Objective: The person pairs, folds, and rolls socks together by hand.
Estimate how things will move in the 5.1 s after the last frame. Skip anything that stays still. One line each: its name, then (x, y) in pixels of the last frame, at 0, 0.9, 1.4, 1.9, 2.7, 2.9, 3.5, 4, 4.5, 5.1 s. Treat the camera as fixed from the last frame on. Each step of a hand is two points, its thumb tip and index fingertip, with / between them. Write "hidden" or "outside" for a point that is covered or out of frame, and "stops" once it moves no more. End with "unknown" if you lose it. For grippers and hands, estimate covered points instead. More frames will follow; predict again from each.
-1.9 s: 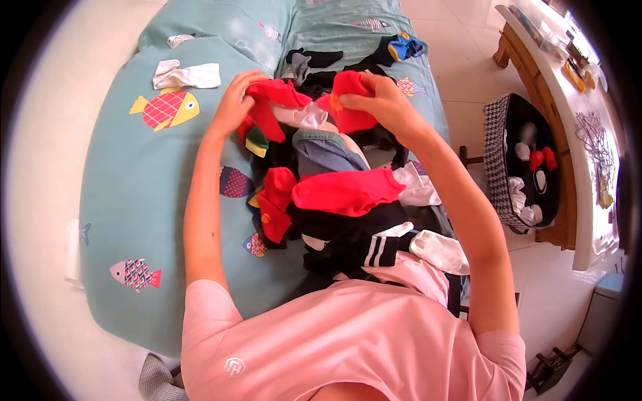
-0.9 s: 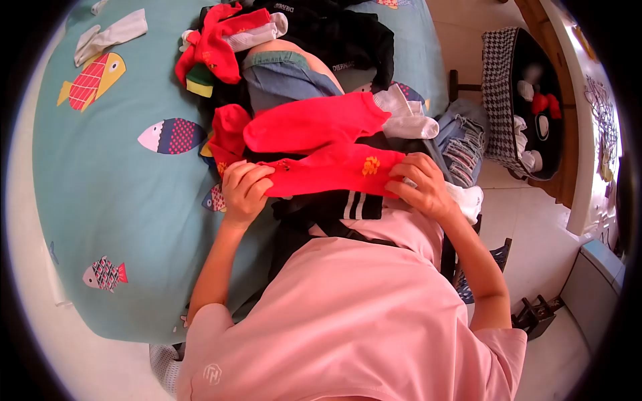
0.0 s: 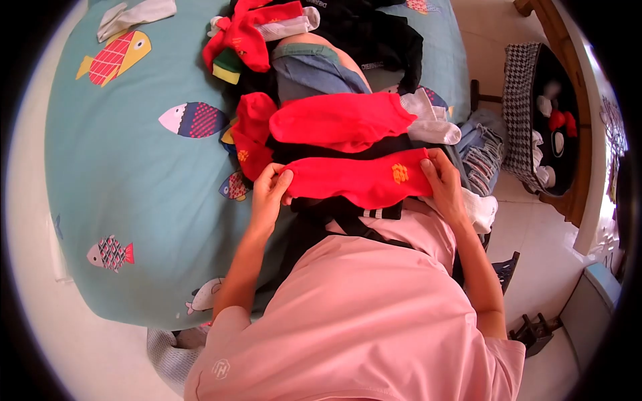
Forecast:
red sock with gold character: (356, 178) (362, 179) (362, 179) (362, 179) (362, 179) (360, 181) (351, 188) (356, 191) (357, 193) (342, 164)
red sock with gold character: hidden (349, 138) (337, 124) (339, 160) (353, 141) (356, 176) (351, 182) (354, 188) (357, 190) (343, 161)
plain red sock: (341, 120) (348, 102) (307, 53) stops
left hand: (290, 170)/(290, 176) (259, 105)/(255, 99) (281, 107)/(278, 103) (249, 145)/(244, 156) (246, 120)/(244, 108) (284, 155)/(282, 154) (299, 193)/(291, 182) (253, 167)/(238, 184) (263, 171)/(247, 170) (278, 145)/(286, 155)
right hand: (423, 159)/(419, 157) (432, 98)/(427, 93) (389, 111)/(390, 102) (434, 181)/(431, 187) (462, 111)/(460, 103) (424, 146)/(425, 142) (412, 182)/(418, 172) (436, 228)/(431, 229) (442, 185)/(454, 157) (409, 147)/(408, 152)

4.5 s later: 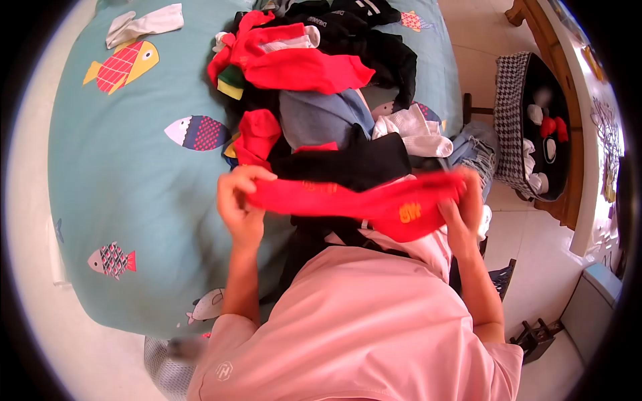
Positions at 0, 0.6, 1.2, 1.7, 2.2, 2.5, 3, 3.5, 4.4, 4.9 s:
red sock with gold character: (356, 203) (342, 178) (340, 168) (320, 156) (340, 162) (318, 165) (345, 173) (349, 169) (351, 181) (361, 162)
red sock with gold character: (356, 200) (342, 175) (340, 166) (320, 156) (341, 160) (318, 165) (345, 170) (349, 167) (350, 180) (361, 162)
left hand: (268, 183)/(253, 181) (281, 159)/(288, 169) (277, 142)/(281, 161) (279, 140)/(288, 160) (276, 140)/(298, 160) (272, 138)/(296, 157) (299, 162)/(285, 161) (311, 161)/(302, 146) (364, 162)/(349, 142) (378, 169)/(363, 120)
right hand: (435, 193)/(445, 167) (404, 160)/(403, 165) (358, 172)/(367, 145) (326, 167)/(336, 156) (347, 141)/(344, 146) (330, 189)/(326, 177) (395, 171)/(392, 160) (381, 188)/(391, 174) (365, 259)/(375, 233) (378, 208)/(402, 179)

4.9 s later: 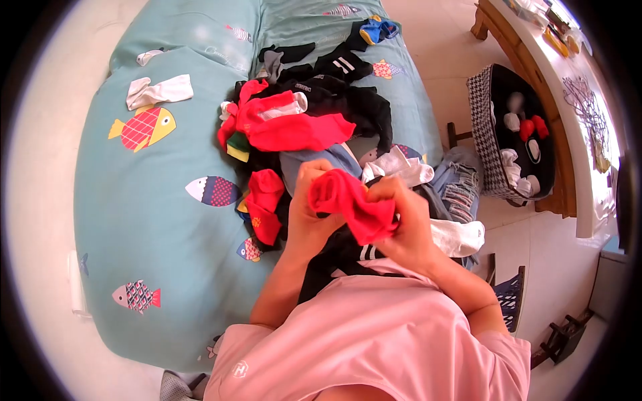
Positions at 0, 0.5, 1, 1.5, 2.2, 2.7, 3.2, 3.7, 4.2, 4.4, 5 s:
red sock with gold character: (351, 204) (333, 178) (352, 185) (421, 181) (522, 113) stops
red sock with gold character: (351, 204) (333, 178) (352, 185) (421, 181) (522, 113) stops
red sock with gold character: (263, 104) (263, 104) (263, 104) (263, 104) (254, 76) (357, 167) (331, 200) (327, 206) stops
red sock with gold character: (264, 204) (264, 204) (264, 204) (264, 204) (264, 204) (264, 204) (264, 204) (264, 204) (242, 205) (255, 202) (245, 220)
left hand: (352, 201)/(337, 168) (364, 220)/(330, 152) (328, 181)/(348, 167) (337, 182)/(340, 166) (240, 71)/(247, 76) (321, 214)/(344, 200) (274, 196)/(282, 191) (255, 208)/(247, 209) (232, 208)/(238, 209) (255, 205)/(258, 185) (253, 200)/(243, 192)
right hand: (356, 229)/(366, 203) (358, 218)/(356, 191) (380, 175)/(384, 176) (446, 157)/(446, 164) (435, 147)/(435, 136) (397, 113)/(389, 118) (383, 186)/(381, 183) (399, 187)/(398, 179) (379, 200)/(377, 192) (318, 230)/(313, 208) (305, 222)/(299, 169)

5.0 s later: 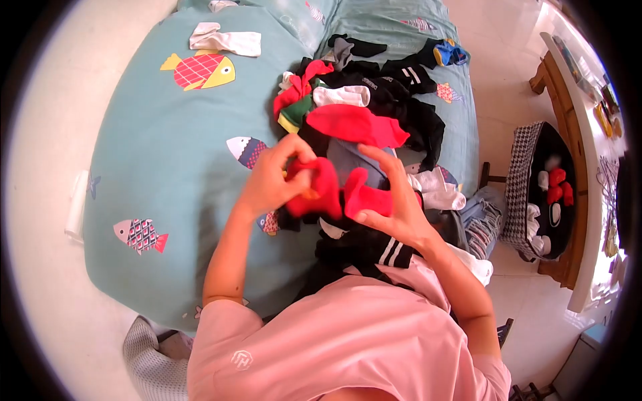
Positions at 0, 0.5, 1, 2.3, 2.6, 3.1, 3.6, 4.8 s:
red sock with gold character: (369, 198) (369, 198) (369, 198) (363, 206) (366, 218) (374, 224) stops
red sock with gold character: (316, 188) (367, 208) (369, 157) (364, 172) stops
red sock with gold character: (309, 75) (309, 75) (309, 75) (309, 75) (309, 75) (318, 67) (388, 125) (365, 219)
left hand: (305, 173)/(299, 163) (331, 185)/(329, 168) (311, 134)/(310, 137) (314, 187)/(322, 185) (307, 203)/(309, 202) (316, 72)/(308, 67) (357, 130)/(375, 113) (323, 212)/(319, 198)
right hand: (356, 210)/(366, 158) (412, 172)/(411, 173) (427, 139)/(432, 130) (415, 205)/(418, 203) (426, 215)/(431, 209) (433, 213)/(432, 209) (429, 190)/(418, 157) (412, 222)/(412, 212)

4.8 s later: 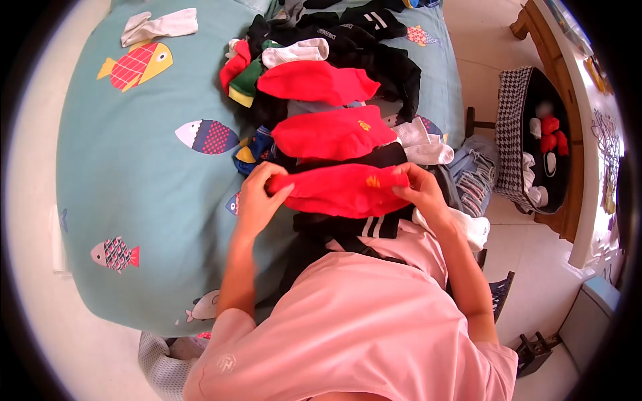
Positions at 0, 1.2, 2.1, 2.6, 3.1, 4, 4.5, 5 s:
red sock with gold character: (333, 133) (333, 133) (333, 133) (333, 133) (317, 146) (334, 143) (350, 149) (356, 146)
red sock with gold character: (339, 187) (338, 142) (363, 175) (335, 148) (329, 139) (341, 137) (355, 143) (362, 140)
left hand: (289, 188)/(282, 174) (263, 149)/(264, 132) (256, 205)/(247, 218) (257, 142)/(257, 135) (359, 158)/(364, 142) (367, 161)/(376, 150) (351, 130)/(350, 122) (368, 125)/(365, 124)
right hand: (393, 186)/(393, 174) (419, 124)/(412, 114) (460, 195)/(469, 196) (397, 152)/(401, 132) (387, 155)/(391, 148) (389, 137)/(381, 131) (388, 137)/(381, 127) (378, 138)/(387, 113)

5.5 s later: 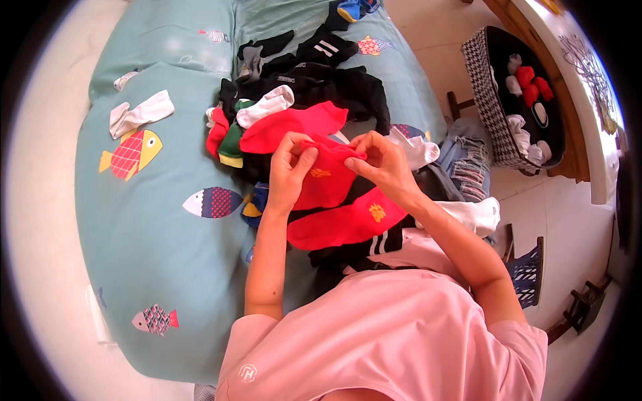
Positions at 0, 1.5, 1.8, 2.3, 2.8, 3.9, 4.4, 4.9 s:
red sock with gold character: (323, 177) (326, 162) stops
red sock with round gold emblem: hidden (289, 182) (313, 195) (331, 187) (351, 187) (346, 260) (352, 247) (352, 247)
red sock with round gold emblem: hidden (333, 113) (333, 113) (333, 113) (333, 113) (333, 113) (333, 113) (286, 146)
left hand: (315, 147)/(315, 148) (278, 201)/(310, 203) (270, 204)/(318, 217) (289, 231)/(290, 232) (299, 167)/(311, 153) (254, 240)/(264, 246) (276, 203)/(273, 202) (257, 133)/(267, 120)
right hand: (349, 163)/(358, 158) (337, 141)/(329, 120) (352, 163)/(351, 136) (405, 178)/(385, 180) (405, 176)/(395, 180) (428, 250)/(427, 245) (404, 193)/(396, 185) (388, 159)/(375, 152)

